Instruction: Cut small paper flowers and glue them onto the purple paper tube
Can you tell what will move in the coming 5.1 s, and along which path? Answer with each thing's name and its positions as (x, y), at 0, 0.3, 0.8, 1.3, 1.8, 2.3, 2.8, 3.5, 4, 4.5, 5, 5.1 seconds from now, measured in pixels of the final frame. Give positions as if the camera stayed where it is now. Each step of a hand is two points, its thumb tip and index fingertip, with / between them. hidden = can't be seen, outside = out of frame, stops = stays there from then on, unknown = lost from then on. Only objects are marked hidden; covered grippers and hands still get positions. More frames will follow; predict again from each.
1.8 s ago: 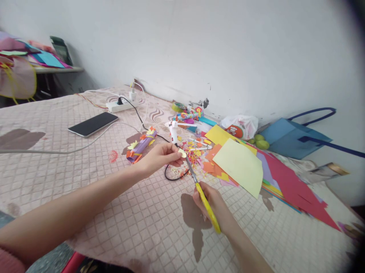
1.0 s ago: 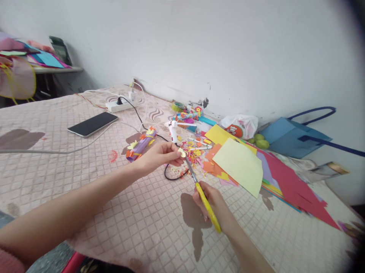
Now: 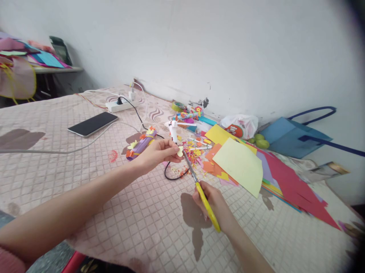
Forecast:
scissors with yellow and red handles: (198, 187) (198, 187) (198, 188) (199, 188) (198, 187) (199, 187) (209, 174) (208, 175) (211, 174) (211, 176) stops
small pale yellow paper flower: (180, 152) (181, 153) (180, 153) (180, 155) (179, 154) (178, 153) (188, 180) (194, 186) (193, 184) (190, 186) (187, 181) (187, 178)
left hand: (181, 150)/(177, 152) (182, 151)/(178, 153) (181, 151)/(177, 152) (182, 152)/(178, 153) (182, 152)/(178, 153) (181, 150)/(177, 151) (192, 177)/(186, 179) (197, 197)/(192, 186) (195, 186)/(193, 184) (194, 185)/(187, 185) (192, 178)/(184, 181) (190, 175)/(183, 178)
right hand: (192, 193)/(197, 198) (192, 193)/(198, 198) (192, 194)/(198, 199) (192, 193)/(198, 199) (192, 194)/(198, 200) (193, 193)/(198, 199) (194, 185)/(200, 185) (194, 183)/(201, 185) (197, 182)/(202, 183) (205, 179)/(208, 176) (218, 174)/(219, 172) (218, 172)/(217, 171)

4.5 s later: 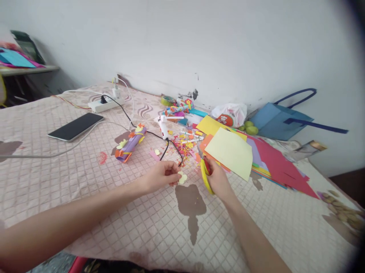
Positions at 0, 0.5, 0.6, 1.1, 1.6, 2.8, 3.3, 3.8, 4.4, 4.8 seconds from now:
white hot glue gun: (163, 124) (163, 124) (163, 124) (163, 124) (162, 120) (163, 125) (148, 130) (146, 131) stops
small pale yellow paper flower: (182, 178) (180, 175) (179, 172) (150, 148) (135, 137) (125, 132) (126, 135) (127, 136) stops
left hand: (186, 177)/(180, 178) (183, 171)/(176, 174) (181, 168)/(175, 172) (147, 145)/(144, 149) (134, 135)/(131, 136) (122, 129)/(123, 125) (123, 130)/(127, 132) (126, 131)/(128, 132) stops
right hand: (197, 170)/(201, 166) (210, 164)/(211, 162) (209, 162)/(209, 161) (173, 138)/(172, 138) (161, 128)/(163, 132) (162, 137)/(165, 143) (149, 141)/(148, 140) (147, 142)/(146, 141) (148, 144)/(148, 146) (148, 145)/(148, 146)

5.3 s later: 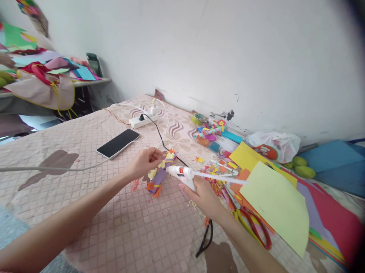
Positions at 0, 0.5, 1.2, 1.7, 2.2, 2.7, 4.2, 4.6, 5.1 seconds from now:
white hot glue gun: (184, 174) (186, 173) (196, 177) (206, 174) (222, 172) (224, 172) (216, 172) (220, 173) (219, 172)
small pale yellow paper flower: (186, 185) (186, 185) (186, 185) (186, 185) (186, 185) (185, 185) (199, 186) stops
left hand: (164, 162)/(164, 158) (165, 161)/(164, 157) (164, 166)/(166, 161) (165, 164)/(165, 158) (188, 190)/(188, 191) (184, 187)/(190, 186) (200, 184)/(200, 180) (200, 182)/(197, 180) (204, 187)/(201, 184)
right hand: (183, 185)/(182, 183) (184, 185)/(182, 179) (193, 187)/(189, 179) (202, 187)/(200, 192) (218, 181)/(215, 191) (219, 181)/(217, 191) (206, 186)/(208, 183) stops

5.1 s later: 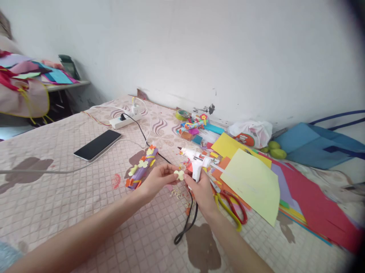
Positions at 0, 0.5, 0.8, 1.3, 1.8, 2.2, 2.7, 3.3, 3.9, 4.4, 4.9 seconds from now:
left hand: (181, 175)/(180, 173) (182, 176)/(178, 174) (181, 175)/(179, 175) (178, 171)/(174, 174) (179, 176)/(175, 176) (180, 179)/(175, 181) (179, 178)/(175, 179) (179, 180)/(176, 185) (176, 176)/(174, 182) (177, 178)/(173, 178) (175, 177)/(174, 178)
right hand: (185, 175)/(187, 172) (185, 173)/(187, 173) (185, 175)/(187, 173) (182, 176)/(185, 175) (183, 176)/(185, 175) (183, 176)/(185, 175) (186, 173)/(187, 175) (188, 161)/(187, 170) (181, 173)/(184, 173) stops

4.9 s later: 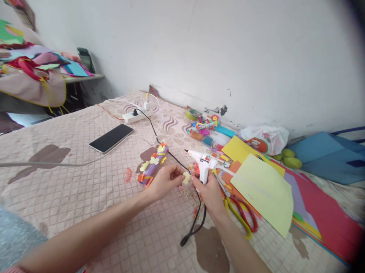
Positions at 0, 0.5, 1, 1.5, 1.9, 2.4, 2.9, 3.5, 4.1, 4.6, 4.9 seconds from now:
white hot glue gun: (204, 162) (205, 162) (204, 163) (203, 162) (204, 162) (209, 162) (210, 164) (201, 181) (200, 180) (201, 179) (203, 176)
small pale yellow paper flower: (186, 177) (186, 174) (187, 176) (186, 175) (186, 175) (185, 171) (165, 168) (162, 172) (163, 172) (161, 168) (154, 154)
left hand: (188, 177)/(186, 177) (189, 177)/(184, 178) (189, 176)/(183, 177) (189, 176)/(183, 178) (179, 161)/(186, 174) (185, 172)/(181, 173) (159, 166)/(162, 167) (157, 172)/(159, 173) (158, 172)/(160, 175) (156, 166)/(158, 167) (152, 153)/(151, 155)
right hand: (192, 176)/(194, 174) (194, 175)/(196, 173) (193, 177)/(194, 174) (192, 177)/(194, 176) (193, 176)/(194, 174) (200, 171)/(197, 176) (206, 172)/(202, 184) (199, 192)/(202, 213) (198, 192)/(202, 214) (199, 190)/(202, 211) (200, 186)/(203, 208)

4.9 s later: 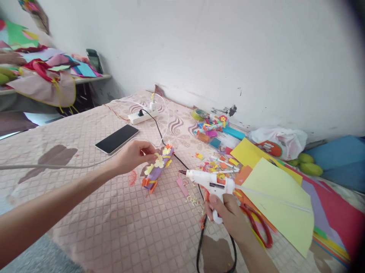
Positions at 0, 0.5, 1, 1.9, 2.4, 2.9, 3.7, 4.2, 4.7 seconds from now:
white hot glue gun: (213, 184) (214, 183) (214, 183) (214, 182) (209, 166) (196, 157) stops
small pale yellow paper flower: (159, 157) (161, 161) (161, 163) stops
left hand: (158, 156)/(156, 159) (158, 158)/(151, 162) (158, 160)/(152, 162) (159, 161)/(152, 165) (160, 162)/(152, 164) (162, 161)/(152, 165) (161, 161)/(153, 165) stops
right hand: (209, 194)/(212, 219) (211, 193)/(213, 217) (210, 194)/(212, 214) (210, 192)/(213, 214) (203, 175)/(205, 184) (195, 166)/(196, 164) (169, 167)/(166, 164) (167, 166)/(166, 164) (166, 169)/(163, 166)

